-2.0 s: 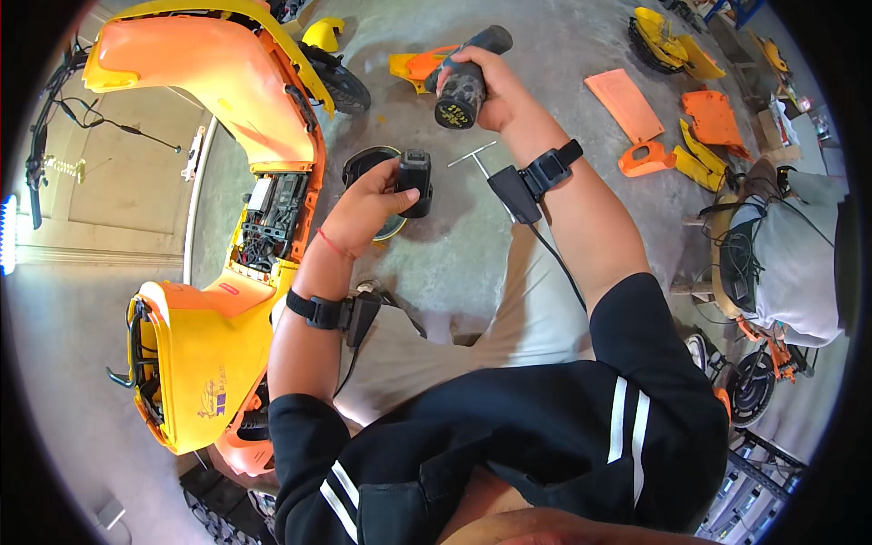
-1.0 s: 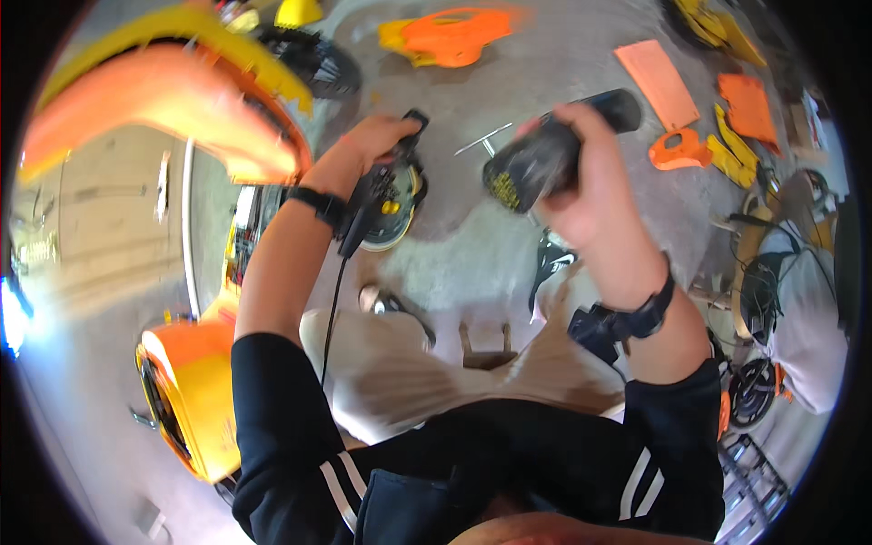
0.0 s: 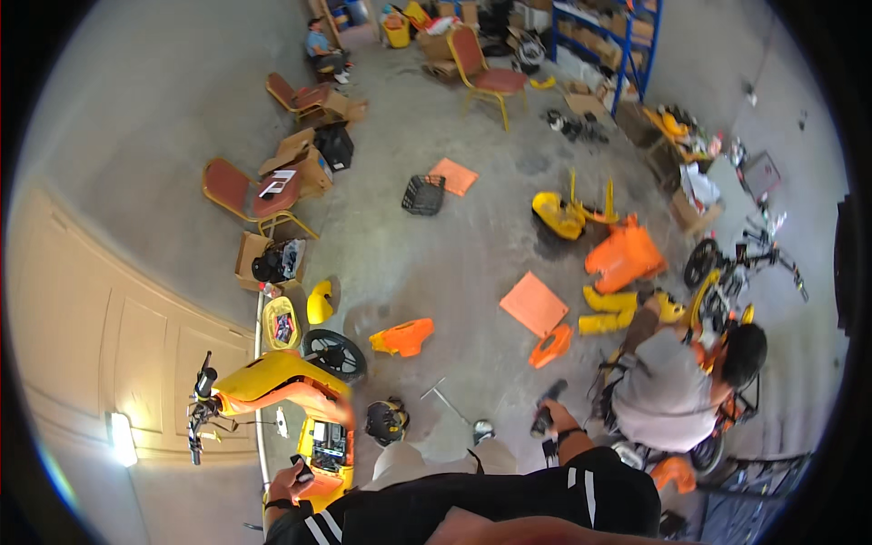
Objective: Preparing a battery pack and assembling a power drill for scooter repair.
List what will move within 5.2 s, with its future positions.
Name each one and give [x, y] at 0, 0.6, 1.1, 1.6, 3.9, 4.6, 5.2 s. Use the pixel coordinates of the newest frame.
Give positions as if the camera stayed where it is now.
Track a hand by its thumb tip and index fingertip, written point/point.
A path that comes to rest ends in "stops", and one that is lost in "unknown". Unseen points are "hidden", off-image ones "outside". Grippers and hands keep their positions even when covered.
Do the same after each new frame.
cordless power drill: [548, 406] [559, 360] [567, 319] [583, 234] [578, 130] [629, 144] [635, 119]
black battery pack: [301, 474] [278, 255] hidden hidden outside [630, 66] [656, 113]
left hand: [301, 462]/[303, 464] [285, 258]/[287, 259] unknown
right hand: [544, 402]/[540, 407] [573, 399]/[572, 396] [560, 317]/[557, 326] [574, 226]/[576, 236] [576, 127]/[571, 131] [625, 138]/[624, 145] [632, 113]/[628, 115]

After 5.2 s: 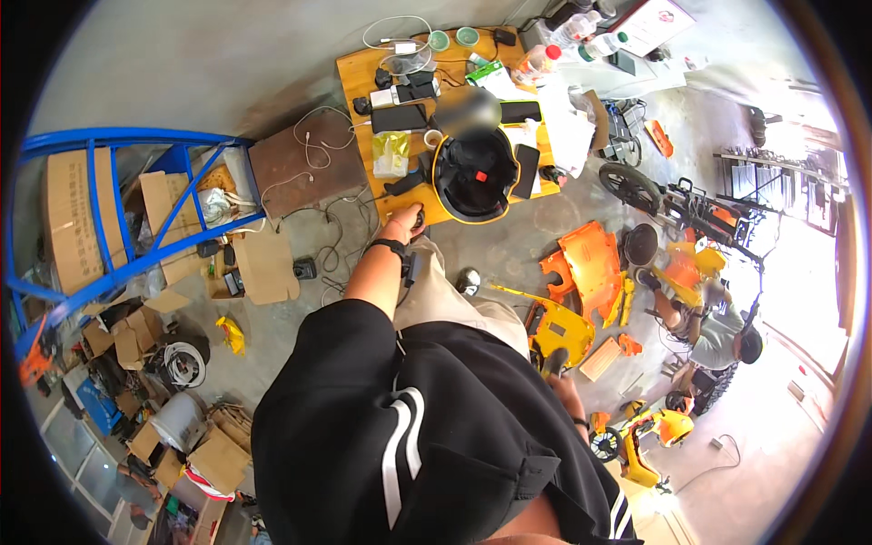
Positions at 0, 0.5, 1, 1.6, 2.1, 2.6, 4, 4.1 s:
cordless power drill: [555, 368] [556, 357] [562, 328] [566, 326] [714, 256] [716, 251] [569, 376] [566, 374]
black battery pack: [417, 218] [429, 201] stops
black battery pack with TR07 label: [361, 105] [361, 105] [361, 109] [306, 86] [536, 141] [696, 287] [362, 115] [364, 112]
strip of clear tape: hidden hidden hidden hidden [652, 302] hidden [557, 388] [554, 387]
left hand: [420, 200]/[421, 206] [426, 188]/[432, 200] [368, 118]/[348, 104] [285, 78]/[316, 71] [458, 63]/[522, 82] [683, 207]/[698, 238] [376, 111]/[355, 97] [380, 107]/[355, 88]
right hand: [549, 378]/[547, 379] [547, 375]/[549, 374] [555, 335]/[558, 330] [561, 327]/[558, 331] [722, 277]/[706, 231] [728, 250]/[729, 241] [580, 374]/[573, 373] [578, 374]/[571, 372]

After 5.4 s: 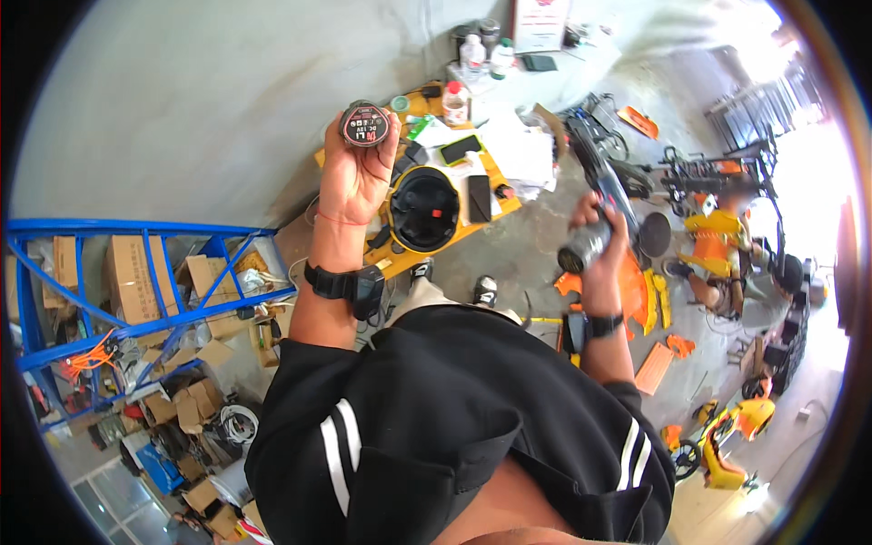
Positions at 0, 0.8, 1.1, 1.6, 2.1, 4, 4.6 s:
cordless power drill: [599, 202] [590, 143] [547, 112] [450, 57] [451, 82] [558, 100] [532, 118]
black battery pack with red and white Li label: [364, 125] [438, 246] [417, 223] [371, 269] [369, 277] [414, 201] [377, 219]
strip of clear tape: [582, 249] [517, 192] [475, 196] [392, 172] [391, 185] hidden [468, 208]
left hand: [339, 113]/[365, 110] [458, 190]/[478, 185] [450, 218]/[475, 166] [354, 177]/[438, 174] [337, 185]/[446, 179] [428, 170]/[427, 165] [391, 164]/[398, 158]
right hand: [610, 210]/[595, 198] [598, 143]/[576, 93] [529, 106]/[506, 90] [478, 142]/[472, 70] [477, 116]/[448, 80] [485, 82]/[532, 74] [565, 92]/[517, 76]

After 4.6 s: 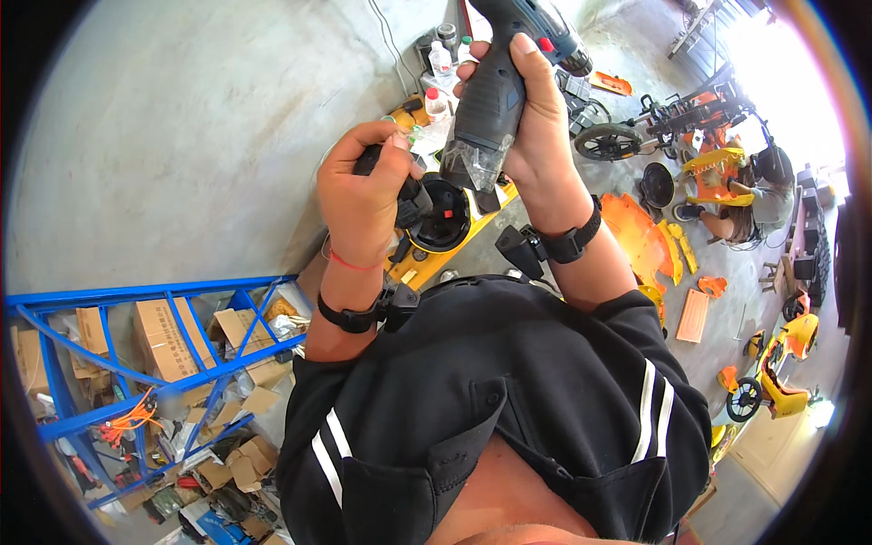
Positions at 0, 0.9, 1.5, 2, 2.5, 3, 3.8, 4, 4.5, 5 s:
cordless power drill: [504, 71] [539, 83] [516, 49] [567, 60] [583, 77] [636, 90] [670, 133] [671, 145] [647, 173] [621, 183]
black battery pack with red and white Li label: [399, 188] [450, 220] [467, 186] [467, 241] [380, 217] [452, 250] [396, 291] [331, 269] [307, 260] [280, 200]
strip of clear tape: [476, 158] [504, 168] [438, 117] [483, 154] [417, 126] [503, 180] [467, 198] [320, 160] [291, 218] [267, 163]
left hand: [400, 140]/[405, 134] [456, 172]/[461, 172] [489, 151]/[477, 125] [476, 170]/[487, 184] [355, 150]/[371, 164] [485, 210]/[486, 223] [407, 245]/[405, 262] [339, 219]/[347, 213] [330, 252]/[324, 243] [287, 188]/[290, 188]
right hand: [521, 41]/[482, 44] [581, 58]/[526, 43] [518, 30]/[497, 16] [556, 37]/[547, 31] [611, 59]/[574, 48] [661, 79]/[628, 63] [676, 119]/[668, 111] [685, 138]/[665, 125] [647, 159]/[633, 155] [619, 169]/[612, 166]

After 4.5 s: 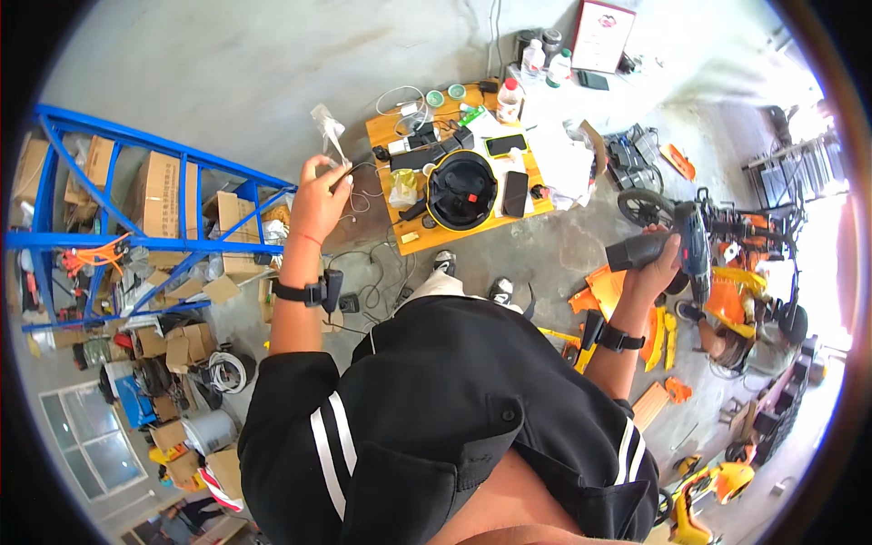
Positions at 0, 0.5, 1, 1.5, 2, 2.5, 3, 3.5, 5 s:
cordless power drill: [672, 249] [643, 245] [599, 266] [532, 213] [508, 160] [459, 185] [393, 188] [379, 168] [395, 124]
black battery pack with red and white Li label: [324, 174] [326, 111] [378, 144] [363, 179] [336, 230] [350, 272] [324, 301] [325, 325] [340, 332]
strip of clear tape: [328, 129] [331, 73] [395, 116] [361, 152] [327, 198] [339, 249] hidden hidden hidden
left hand: [348, 176]/[347, 166] [338, 104]/[341, 105] [386, 142]/[387, 143] [371, 174]/[376, 168] [344, 221]/[343, 218] [353, 263]/[352, 260] [328, 291]/[328, 288] [327, 317]/[327, 315] [343, 324]/[344, 324]
right hand: [677, 236]/[666, 227] [648, 232]/[643, 226] [601, 251]/[600, 251] [518, 229]/[540, 226] [516, 179]/[520, 176] [465, 194]/[470, 195] [391, 190]/[395, 196] [374, 162]/[380, 165] [403, 124]/[408, 124]

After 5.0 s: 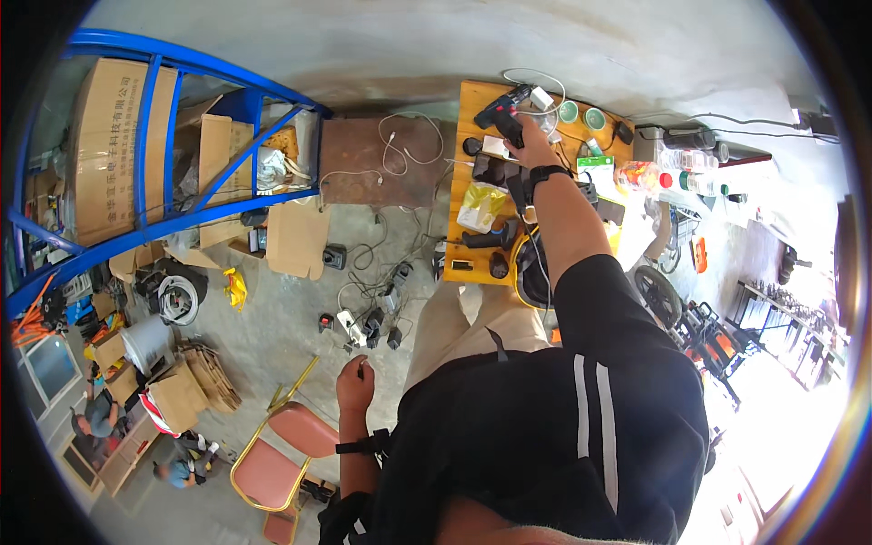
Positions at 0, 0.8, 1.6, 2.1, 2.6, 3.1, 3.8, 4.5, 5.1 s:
black battery pack with red and white Li label: [361, 371] [375, 322] [409, 327] [364, 352] [487, 339] [548, 331] [572, 363] [558, 377] [534, 375]
strip of clear tape: hidden [353, 262] [456, 290] [444, 294] hidden hidden hidden hidden hidden
left hand: [366, 364]/[364, 358] [388, 316]/[389, 300] [436, 334]/[449, 300] [398, 350]/[388, 316] [510, 340]/[518, 316] [569, 334]/[584, 309] [589, 359]/[595, 338] [574, 369]/[577, 350] [552, 366]/[554, 347]
right hand: [514, 118]/[515, 116] [488, 176]/[476, 176] [454, 309]/[461, 242] [452, 300]/[440, 280] [530, 324]/[485, 305] [648, 368]/[619, 372] [681, 393]/[671, 391] [634, 334]/[615, 341] [622, 325]/[606, 331]

